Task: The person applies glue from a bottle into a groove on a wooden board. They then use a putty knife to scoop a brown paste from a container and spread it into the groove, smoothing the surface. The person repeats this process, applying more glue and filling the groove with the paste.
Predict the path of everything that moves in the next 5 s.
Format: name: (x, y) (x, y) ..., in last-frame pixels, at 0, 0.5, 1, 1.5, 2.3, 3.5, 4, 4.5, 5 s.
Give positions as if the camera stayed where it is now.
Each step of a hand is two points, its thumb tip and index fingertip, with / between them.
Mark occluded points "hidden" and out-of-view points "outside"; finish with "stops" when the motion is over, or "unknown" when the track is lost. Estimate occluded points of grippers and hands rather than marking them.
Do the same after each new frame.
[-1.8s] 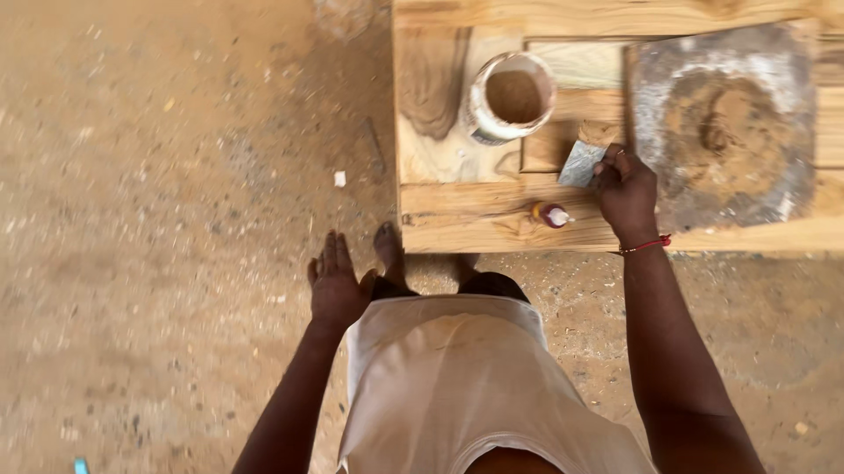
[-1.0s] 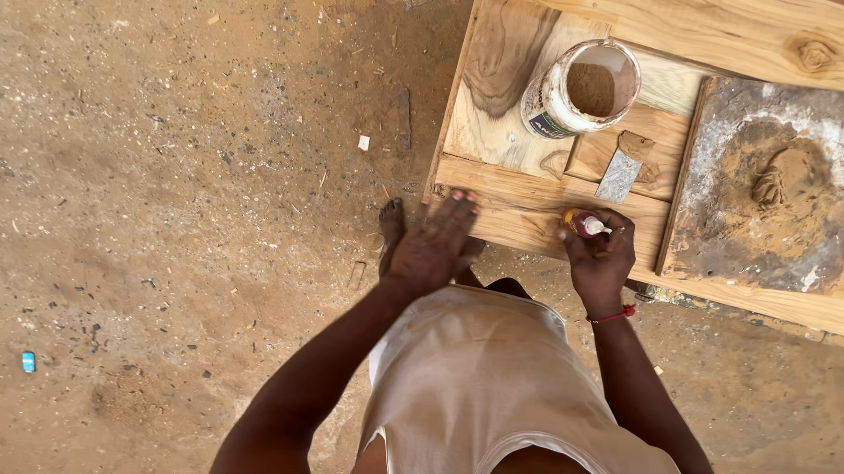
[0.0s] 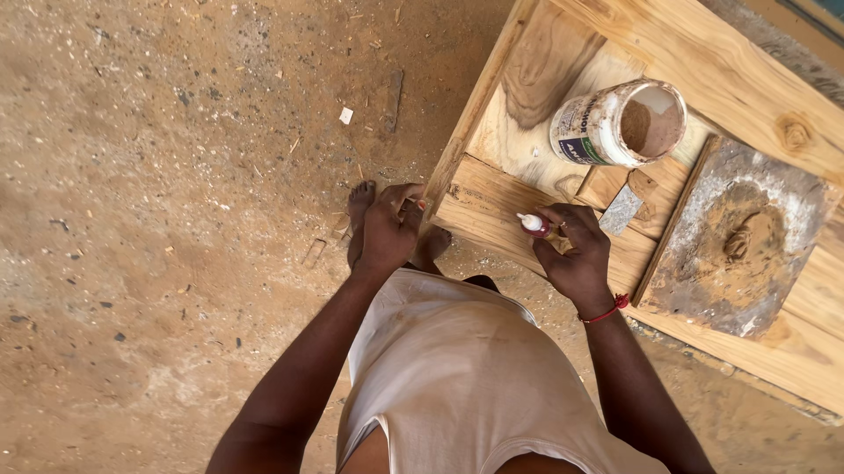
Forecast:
small glue bottle with white nozzle: (542, 226) (544, 214) (547, 204) (545, 201) (539, 201) (532, 199) (546, 206) (552, 209) (559, 214)
left hand: (420, 203)/(421, 185) (420, 209)/(423, 194) (421, 211)/(421, 199) (421, 213)/(420, 200) (462, 204)/(447, 205) stops
right hand: (534, 237)/(542, 210) (546, 225)/(537, 200) (552, 217)/(540, 193) (549, 216)/(540, 189) (541, 217)/(535, 188) (532, 214)/(528, 187) (545, 220)/(542, 193) (552, 224)/(549, 197) (560, 227)/(556, 202)

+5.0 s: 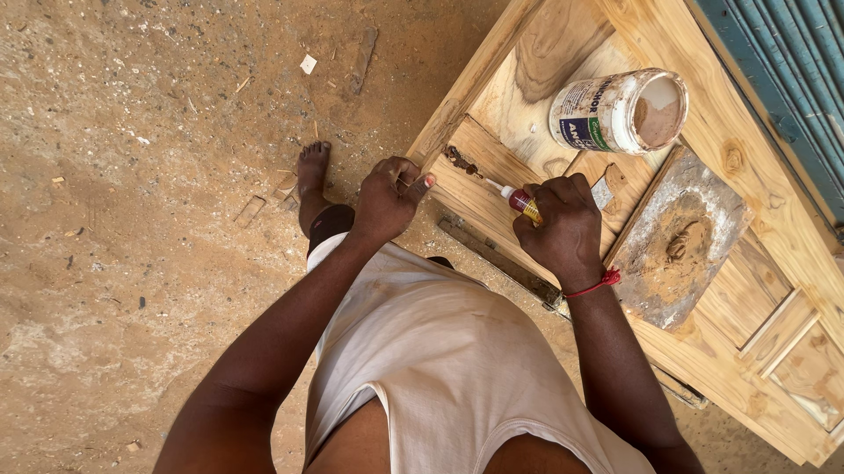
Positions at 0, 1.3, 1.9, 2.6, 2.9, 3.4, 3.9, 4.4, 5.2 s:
small glue bottle with white nozzle: (524, 203) (521, 205) (527, 197) (512, 165) (513, 168) (517, 179) (511, 177) (506, 172) (520, 188)
left hand: (433, 178)/(415, 180) (430, 181)/(414, 181) (428, 184)/(408, 186) (380, 179)/(372, 176) (378, 173)/(369, 171) (371, 170)/(361, 167) (366, 170)/(357, 167) (358, 169)/(354, 168) (354, 172)/(347, 170)
right hand: (528, 214)/(529, 189) (526, 219)/(527, 194) (521, 210)/(530, 184) (516, 177)/(520, 149) (520, 179)/(522, 152) (522, 190)/(527, 164) (516, 188)/(521, 162) (513, 182)/(516, 157) (524, 199)/(529, 174)

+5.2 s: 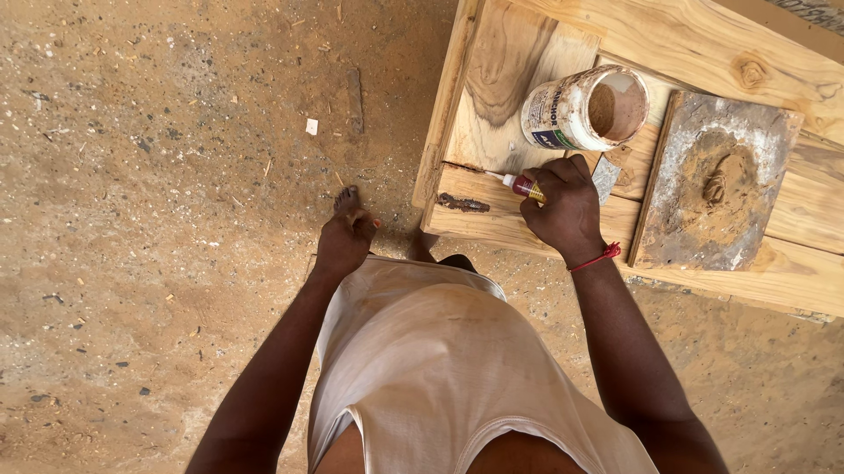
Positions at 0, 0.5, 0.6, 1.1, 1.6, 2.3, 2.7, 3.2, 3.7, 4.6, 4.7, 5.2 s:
small glue bottle with white nozzle: (526, 187) (536, 201) (526, 195) (525, 189) (530, 192) (567, 229) stops
flat metal putty knife: (607, 175) (607, 175) (607, 175) (607, 175) (607, 175) (607, 175) (607, 175) (607, 175) (618, 185) (711, 244) (711, 245) (695, 239)
left hand: (375, 222)/(370, 221) (367, 222)/(358, 222) (366, 221)/(357, 220) (356, 227)/(349, 230) (354, 225)/(346, 224) (339, 230)/(328, 228) (335, 226)/(322, 223) (347, 250)/(333, 243) (363, 272)/(349, 268) (661, 260)/(680, 215) (657, 259)/(673, 214) (655, 260)/(669, 215)
right hand: (532, 198)/(528, 174) (535, 210)/(540, 185) (530, 206)/(528, 180) (530, 201)/(529, 173) (535, 203)/(532, 179) (558, 234)/(577, 218) (575, 244)/(602, 224) (650, 224)/(651, 220) (600, 194)/(619, 196) (687, 247)/(691, 255) (691, 247)/(691, 257) (675, 243)/(676, 252)

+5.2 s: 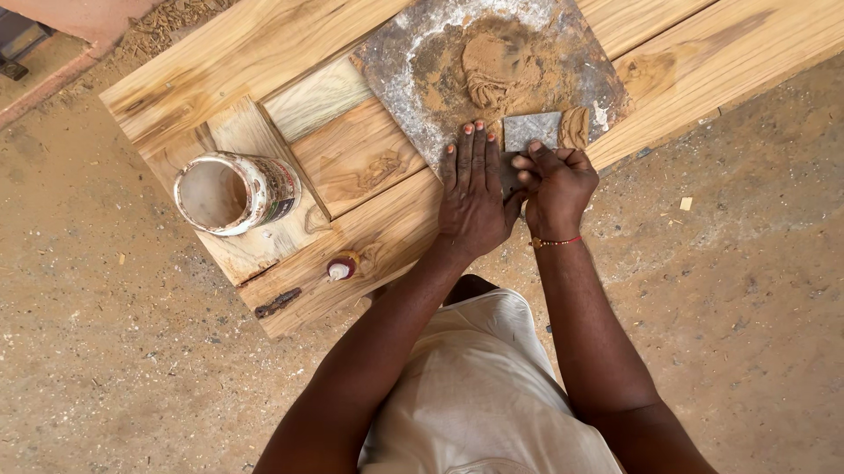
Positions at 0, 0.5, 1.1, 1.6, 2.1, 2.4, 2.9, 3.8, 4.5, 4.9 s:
flat metal putty knife: (545, 130) (534, 132) (492, 166) (263, 292) (215, 321) (210, 327) (220, 313) (258, 293) (319, 295) (338, 278)
left hand: (519, 190)/(484, 135) (512, 191)/(488, 134) (423, 347)/(412, 303) (289, 375)/(282, 356) (299, 358)/(264, 327) (308, 289)/(300, 269) (340, 323)/(323, 304) (287, 376)/(286, 367) (285, 372)/(285, 364) (283, 363)/(286, 355)
right hand: (541, 144)/(551, 153) (523, 143)/(531, 153) (496, 183)/(516, 191) (273, 307)/(285, 308) (226, 337)/(234, 339) (222, 344)/(222, 341) (231, 326)/(240, 328) (260, 300)/(253, 289) (324, 303)/(322, 288) (340, 288)/(352, 291)

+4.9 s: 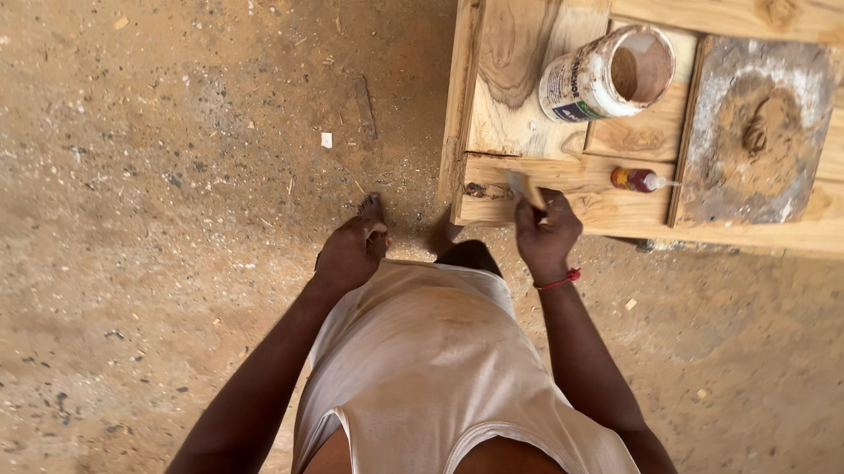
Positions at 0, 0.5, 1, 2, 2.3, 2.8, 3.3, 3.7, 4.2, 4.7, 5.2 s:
flat metal putty knife: (524, 188) (530, 208) (516, 221) (498, 211) (500, 204) (506, 198) (504, 196) (504, 196) (511, 185) (551, 183) (562, 187)
left hand: (385, 237)/(384, 232) (378, 235)/(371, 231) (366, 230)/(365, 228) (374, 232)/(368, 233) (375, 236)/(365, 234) (372, 238)/(363, 228) (370, 238)/(362, 233) (364, 237)/(360, 232) (367, 239)/(357, 234) (363, 238)/(354, 234) (356, 239)/(347, 234)
right hand: (519, 198)/(530, 207) (527, 216)/(536, 211) (513, 226)/(521, 222) (500, 216)/(510, 206) (503, 214)/(512, 206) (506, 207)/(516, 193) (504, 208)/(506, 202) (505, 210)/(508, 207) (505, 201)/(511, 213) (545, 202)/(551, 207) (554, 198)/(564, 210)

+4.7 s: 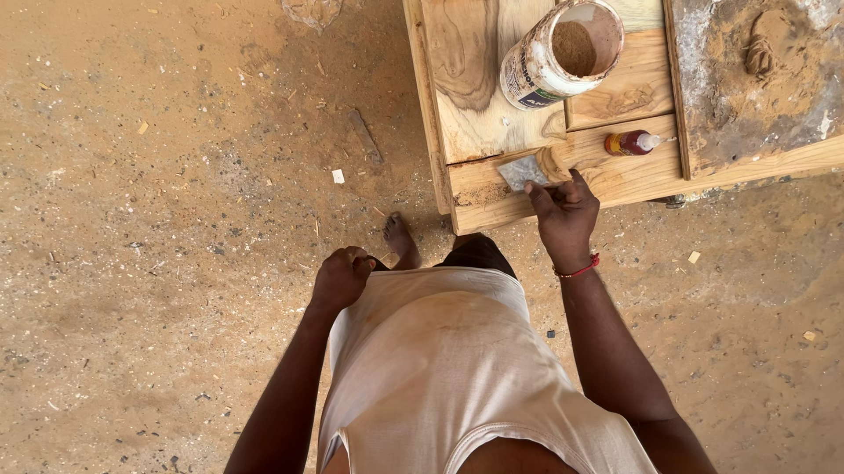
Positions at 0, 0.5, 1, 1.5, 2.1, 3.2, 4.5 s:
flat metal putty knife: (531, 169) (547, 168) (530, 197) (515, 201) (512, 196) (532, 187) (557, 200)
left hand: (371, 262)/(365, 260) (366, 264)/(359, 261) (368, 264)/(361, 261) (370, 265)/(364, 262) (366, 266)/(361, 263) (453, 236)/(448, 201) (476, 266)/(487, 209)
right hand: (531, 189)/(537, 193) (542, 181)/(555, 191) (530, 200)/(536, 193) (514, 204)/(517, 201) (514, 200)/(521, 185) (530, 193)/(539, 179) (553, 214)/(563, 208)

